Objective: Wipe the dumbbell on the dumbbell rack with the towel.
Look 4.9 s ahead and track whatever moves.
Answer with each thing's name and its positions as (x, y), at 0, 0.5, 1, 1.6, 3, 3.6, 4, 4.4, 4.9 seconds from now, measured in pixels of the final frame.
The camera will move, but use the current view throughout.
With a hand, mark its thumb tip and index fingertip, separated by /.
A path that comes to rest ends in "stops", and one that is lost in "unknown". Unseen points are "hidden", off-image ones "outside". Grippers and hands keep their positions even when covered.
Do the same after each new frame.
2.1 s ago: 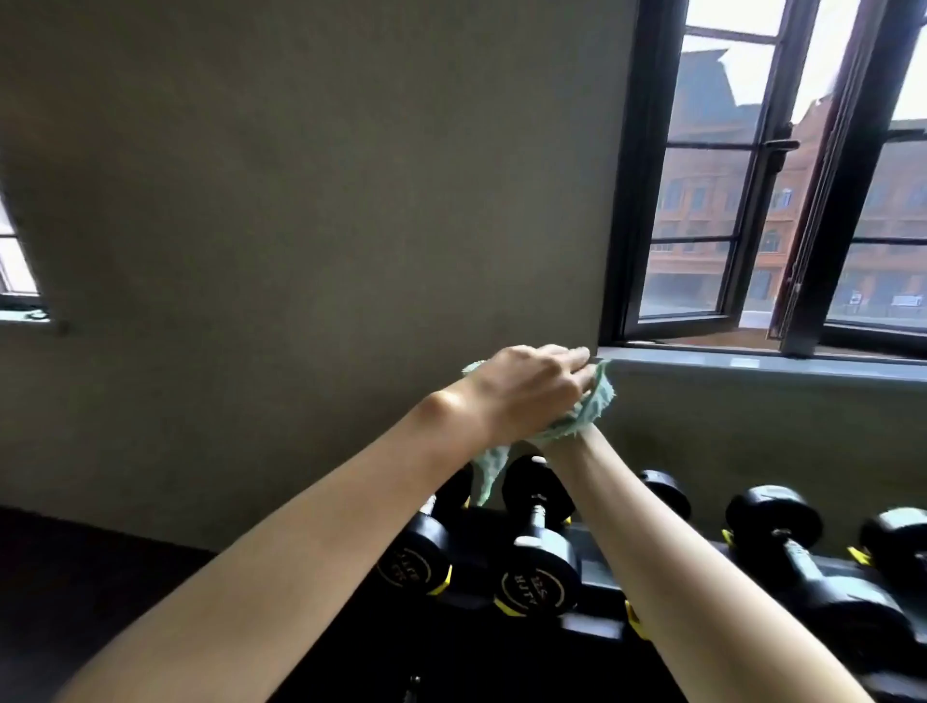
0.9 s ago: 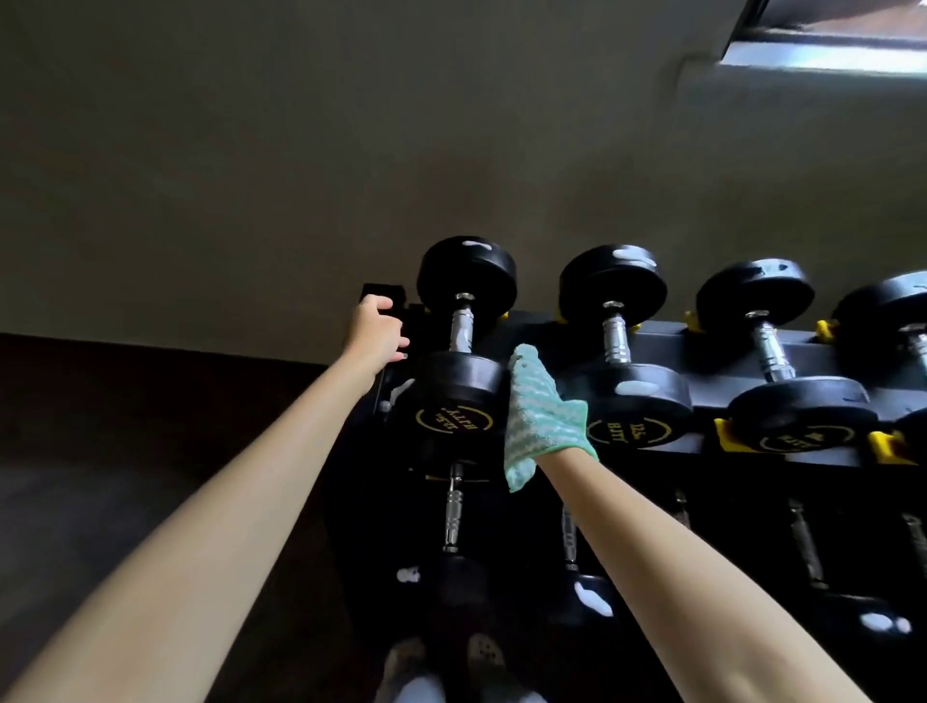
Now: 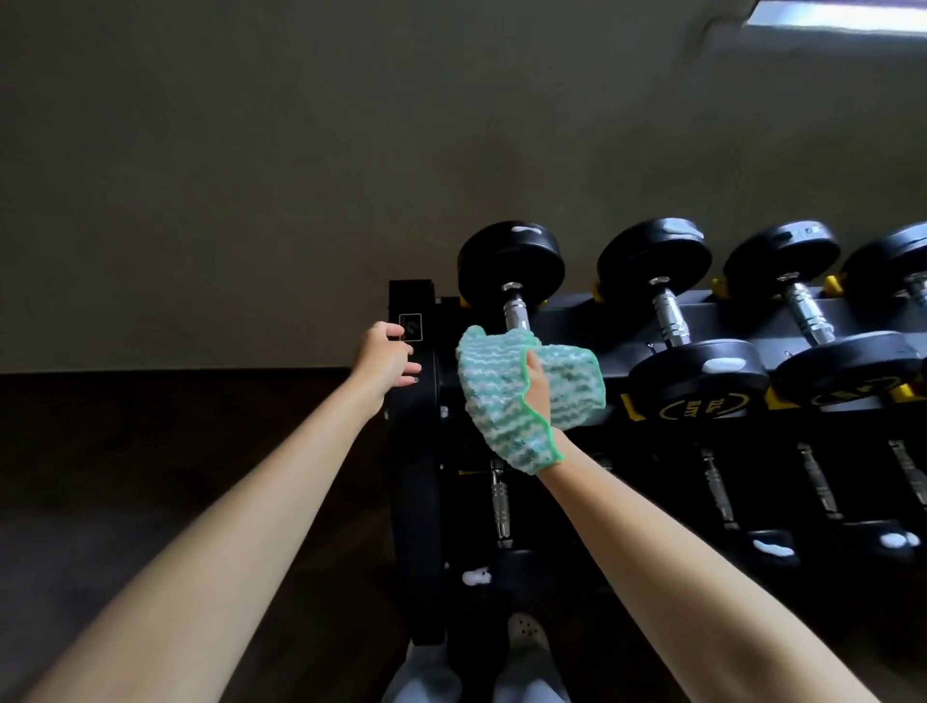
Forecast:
green and white towel: hidden (517, 393) (527, 389) (639, 367) (546, 353) (561, 358) (520, 357) (533, 357) (530, 372)
left hand: (399, 348)/(399, 329) (401, 360)/(401, 341) (432, 355)/(434, 337) (496, 323)/(508, 306) (439, 354)/(447, 341) (439, 424)/(452, 410) (434, 425)/(445, 411) (445, 407)/(461, 392) (493, 367)/(491, 359)

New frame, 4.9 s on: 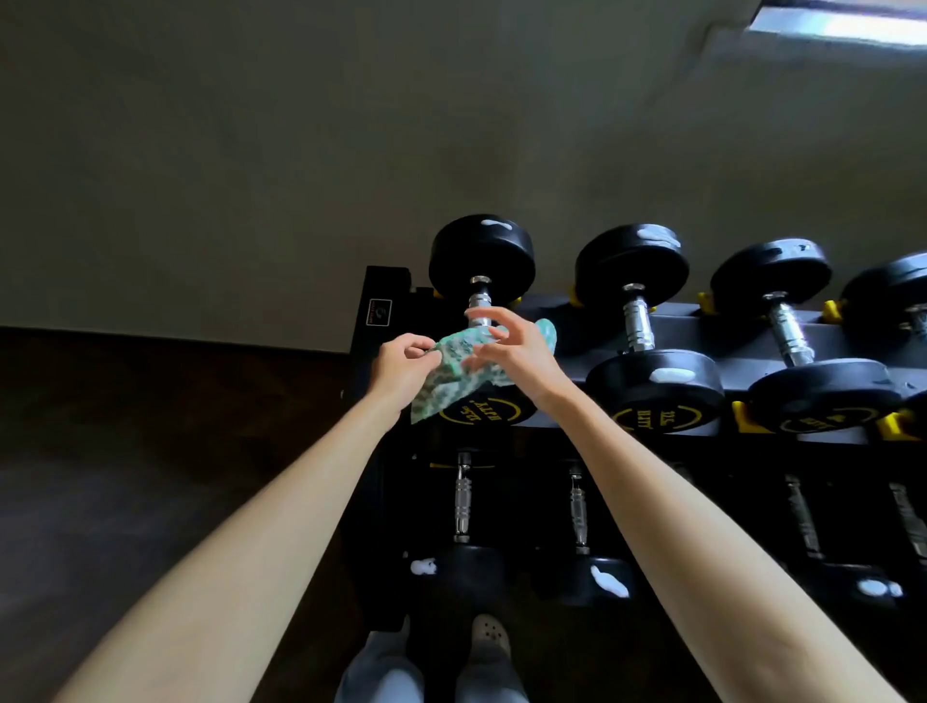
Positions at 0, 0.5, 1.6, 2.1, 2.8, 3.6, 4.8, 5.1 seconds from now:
green and white towel: (471, 362) (488, 357) (586, 355) (514, 359) (490, 383) (477, 294) (508, 282) (511, 283)
left hand: (437, 354)/(438, 347) (460, 353)/(437, 331) (544, 343)/(556, 318) (404, 370)/(424, 343) (403, 355)/(426, 340) (432, 343)/(424, 350) (457, 287)/(469, 299) (479, 278)/(485, 285)
right hand: (474, 353)/(461, 318) (495, 352)/(520, 318) (590, 354)/(578, 344) (499, 387)/(513, 353) (516, 418)/(494, 409) (479, 289)/(473, 292) (527, 268)/(495, 265) (541, 278)/(519, 266)

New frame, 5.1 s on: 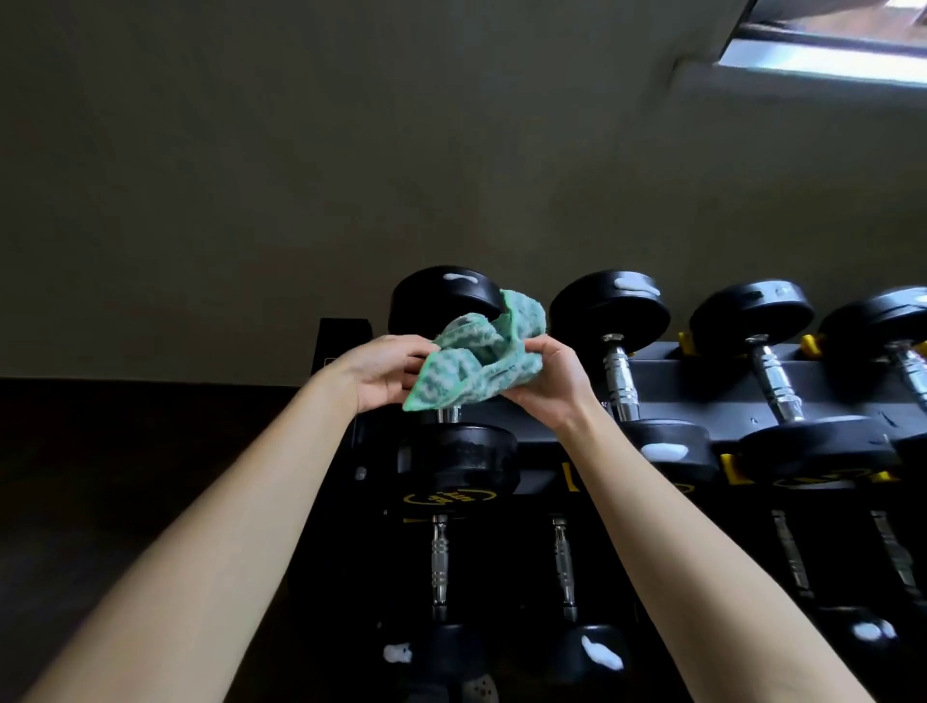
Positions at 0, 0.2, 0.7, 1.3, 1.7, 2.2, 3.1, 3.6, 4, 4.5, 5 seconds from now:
green and white towel: (479, 352) (480, 352) (500, 349) (453, 406) (437, 413) (427, 368) (460, 367) (464, 402) (524, 344) (508, 308) (431, 253)
left hand: (443, 347)/(450, 356) (450, 335)/(453, 333) (401, 327)/(427, 317) (417, 434)/(416, 421) (391, 438)/(402, 424) (396, 422)/(388, 361) (405, 394)/(394, 388) (398, 393)/(389, 390) (402, 332)/(396, 318) (405, 321)/(399, 312) (391, 343)/(396, 321)
right hand: (513, 347)/(488, 331) (496, 360)/(485, 324) (499, 354)/(494, 334) (475, 417)/(468, 427) (469, 408)/(439, 411) (428, 345)/(405, 342) (465, 373)/(457, 375) (472, 413)/(460, 409) (528, 328)/(530, 333) (517, 309)/(506, 311) (465, 264)/(447, 247)

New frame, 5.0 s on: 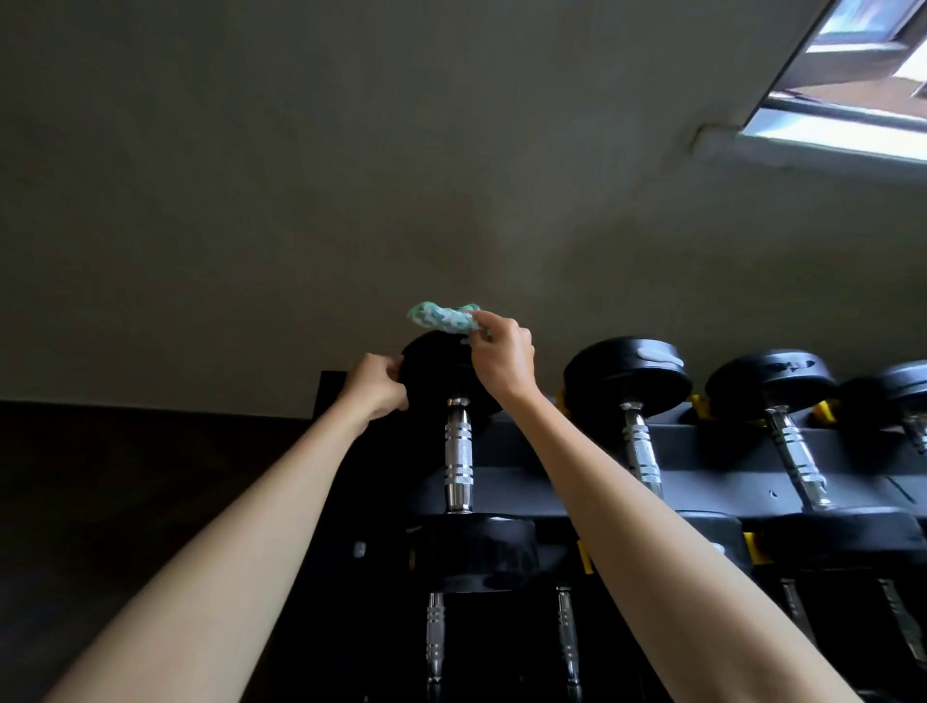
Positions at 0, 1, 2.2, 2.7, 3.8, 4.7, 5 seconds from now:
green and white towel: (449, 317) (463, 354) (505, 333) (477, 314) (479, 331) (492, 473) (480, 431)
left hand: (399, 408)/(405, 382) (430, 379)/(441, 373) (420, 346)/(417, 336) (419, 358)/(415, 340) (366, 399)/(363, 372) (387, 399)/(378, 371) (381, 415)/(377, 388)
right hand: (485, 332)/(465, 311) (479, 362)/(473, 323) (520, 368)/(513, 335) (482, 340)/(476, 315) (498, 366)/(491, 329) (492, 488)/(486, 484) (487, 443)/(471, 426)

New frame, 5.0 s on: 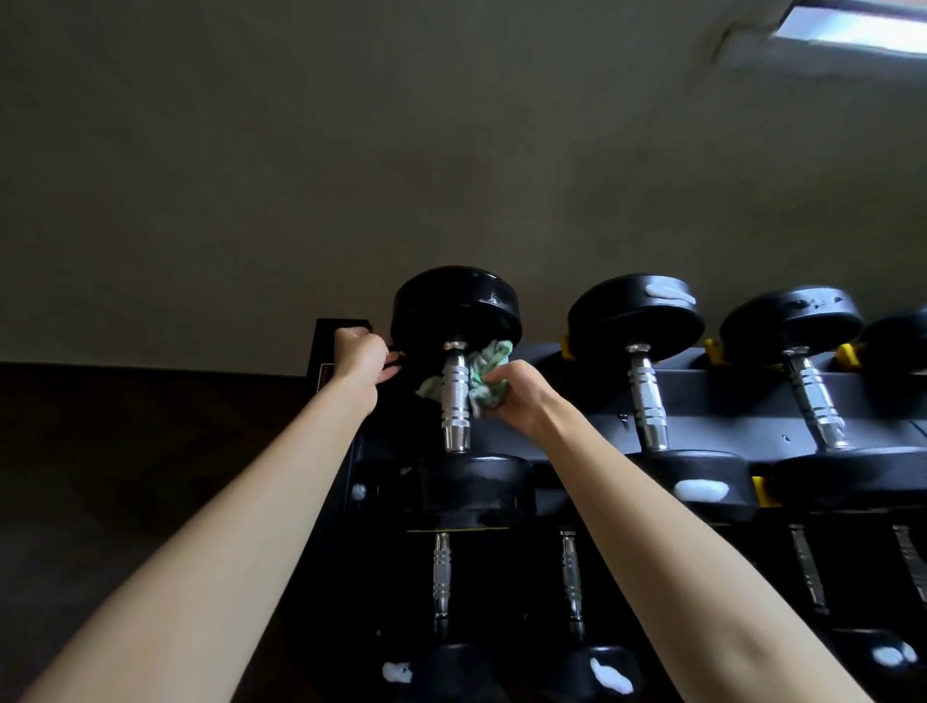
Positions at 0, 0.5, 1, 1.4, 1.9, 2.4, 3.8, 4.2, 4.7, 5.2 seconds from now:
green and white towel: (478, 375) (440, 359) (437, 381) (464, 425) (674, 398) (878, 452) (648, 519) (715, 477) (744, 448) (845, 433)
left hand: (375, 359)/(371, 334) (388, 390)/(412, 390) (380, 389)/(402, 382) (421, 367)/(416, 366) (637, 340)/(633, 363) (798, 403)/(824, 411) (562, 440)/(569, 419) (675, 429)/(689, 456) (751, 377)/(736, 383) (891, 513)/(926, 505)
right hand: (485, 387)/(469, 371) (461, 383)/(433, 366) (481, 384)/(437, 366) (499, 436)/(465, 428) (748, 380)/(675, 359) (889, 440)/(911, 433) (666, 487)/(666, 481) (773, 451)/(723, 427) (759, 436)/(759, 426) (837, 409)/(785, 400)

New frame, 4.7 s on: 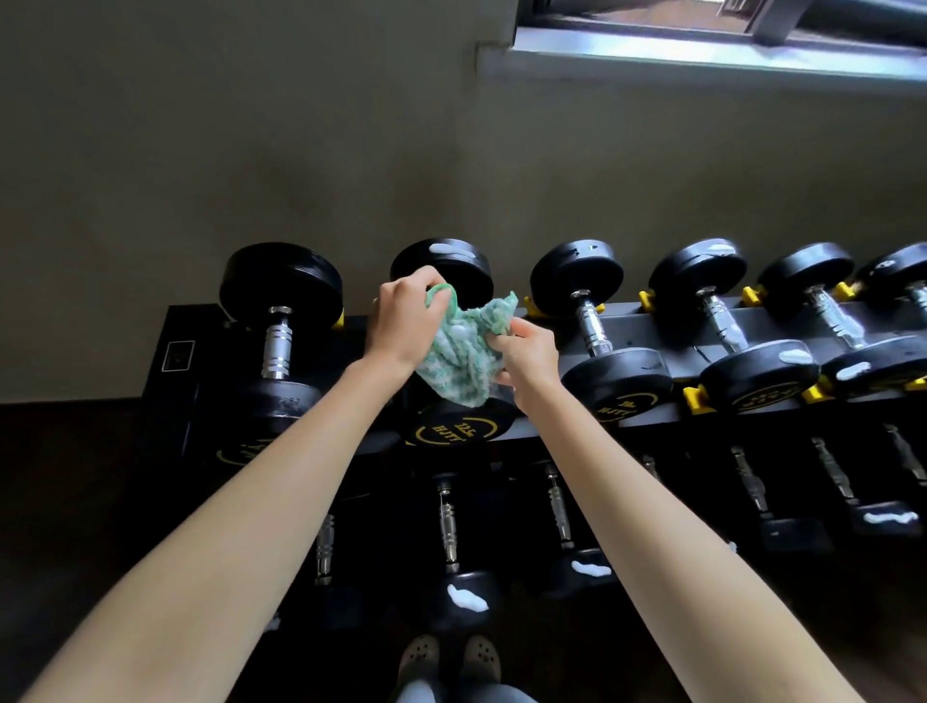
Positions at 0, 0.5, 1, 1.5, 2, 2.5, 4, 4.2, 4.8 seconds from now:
green and white towel: (463, 345) (513, 317) (533, 367) (429, 383) (511, 376) (448, 359) (512, 362) (488, 313) (469, 309)
left hand: (441, 283)/(441, 292) (515, 358)/(550, 354) (449, 346)/(481, 333) (376, 351)/(399, 336) (361, 372)/(385, 354) (352, 376)/(375, 358) (382, 366)/(390, 369) (385, 350)/(394, 366) (399, 345)/(391, 369)
right hand: (489, 340)/(477, 328) (524, 307)/(498, 308) (537, 359)/(545, 350) (435, 398)/(429, 375) (501, 371)/(509, 374) (451, 377)/(450, 358) (497, 359)/(504, 358) (476, 322)/(490, 305) (463, 314)/(463, 304)

